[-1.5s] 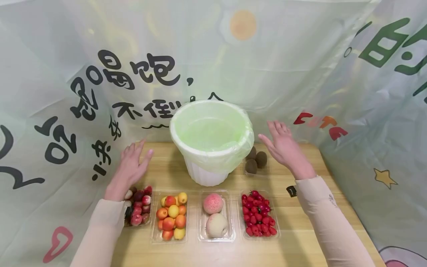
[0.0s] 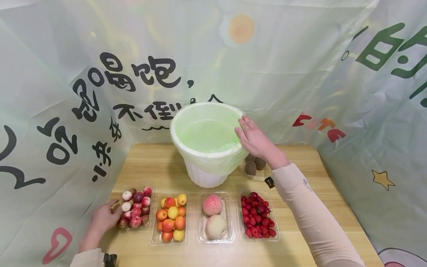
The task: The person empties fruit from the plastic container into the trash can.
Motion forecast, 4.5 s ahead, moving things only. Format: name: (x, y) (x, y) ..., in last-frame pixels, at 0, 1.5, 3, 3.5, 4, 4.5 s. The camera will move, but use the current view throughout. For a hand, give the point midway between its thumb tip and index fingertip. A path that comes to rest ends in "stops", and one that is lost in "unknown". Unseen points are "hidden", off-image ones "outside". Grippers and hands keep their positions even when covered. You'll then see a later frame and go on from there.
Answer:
clear plastic plum container: (135, 208) (131, 197) (143, 147) (152, 128) (155, 116) (169, 105)
red and white plums: (135, 207) (132, 195) (143, 147) (153, 128) (155, 116) (170, 106)
left hand: (121, 204) (117, 198) (130, 148) (139, 131) (142, 120) (158, 110)

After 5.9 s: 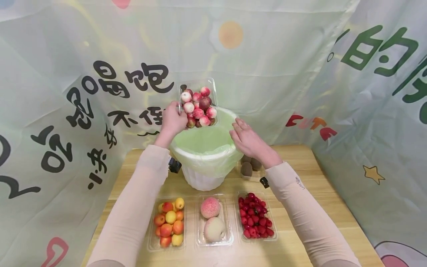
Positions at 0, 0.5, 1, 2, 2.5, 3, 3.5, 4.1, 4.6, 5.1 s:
clear plastic plum container: (197, 103) (198, 105) (198, 104) (198, 102) (198, 101) (198, 100) (197, 100) (194, 100) (186, 98) (174, 100)
red and white plums: (198, 108) (198, 107) (199, 108) (198, 117) (201, 121) (208, 143) hidden hidden hidden hidden
left hand: (186, 109) (185, 108) (186, 107) (185, 104) (186, 104) (186, 103) (185, 103) (184, 102) (175, 102) (165, 104)

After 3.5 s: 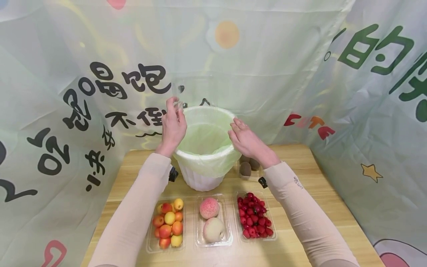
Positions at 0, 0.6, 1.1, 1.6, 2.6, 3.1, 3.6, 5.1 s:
clear plastic plum container: (195, 100) (192, 100) (183, 99) (171, 100) (140, 115) (131, 138) (126, 160) (121, 202)
left hand: (183, 103) (181, 103) (173, 102) (163, 105) (126, 120) (114, 141) (110, 163) (107, 205)

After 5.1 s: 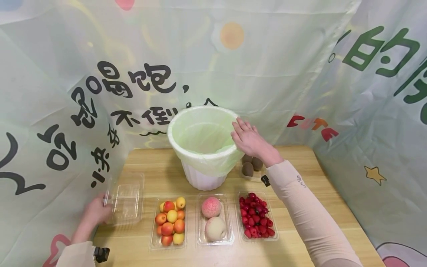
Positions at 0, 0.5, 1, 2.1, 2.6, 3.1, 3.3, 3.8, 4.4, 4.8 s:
clear plastic plum container: (125, 199) (130, 211) (134, 214) (131, 217) stops
left hand: (111, 202) (117, 209) (122, 214) (120, 210) (124, 200) (148, 208) (151, 209) (155, 210) (162, 210) (161, 209)

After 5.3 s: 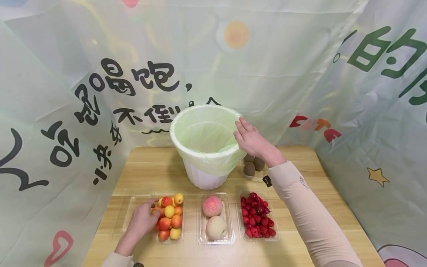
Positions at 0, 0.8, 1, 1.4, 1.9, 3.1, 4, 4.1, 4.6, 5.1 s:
clear plastic apricot container: (167, 217) (168, 218) (168, 218) (169, 218) (169, 218) (156, 189) (144, 153) (144, 148) (155, 132) (174, 124)
yellow-orange apricots: (169, 217) (169, 218) (169, 218) (170, 218) (170, 218) (156, 187) (144, 151) (144, 146) (156, 132) (174, 123)
left hand: (162, 206) (154, 205) (154, 208) (156, 214) (159, 217) (142, 190) (130, 155) (131, 151) (145, 135) (161, 126)

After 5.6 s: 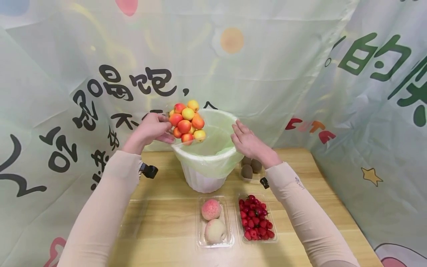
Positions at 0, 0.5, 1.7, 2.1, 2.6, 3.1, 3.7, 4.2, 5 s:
clear plastic apricot container: (186, 123) (198, 121) (200, 112) (200, 111) stops
yellow-orange apricots: (187, 122) (197, 119) (201, 118) (199, 113) (199, 112) (199, 112) (200, 126) (205, 139) (202, 153)
left hand: (174, 124) (185, 121) (188, 114) (187, 112) (186, 111) (187, 111) (185, 111) stops

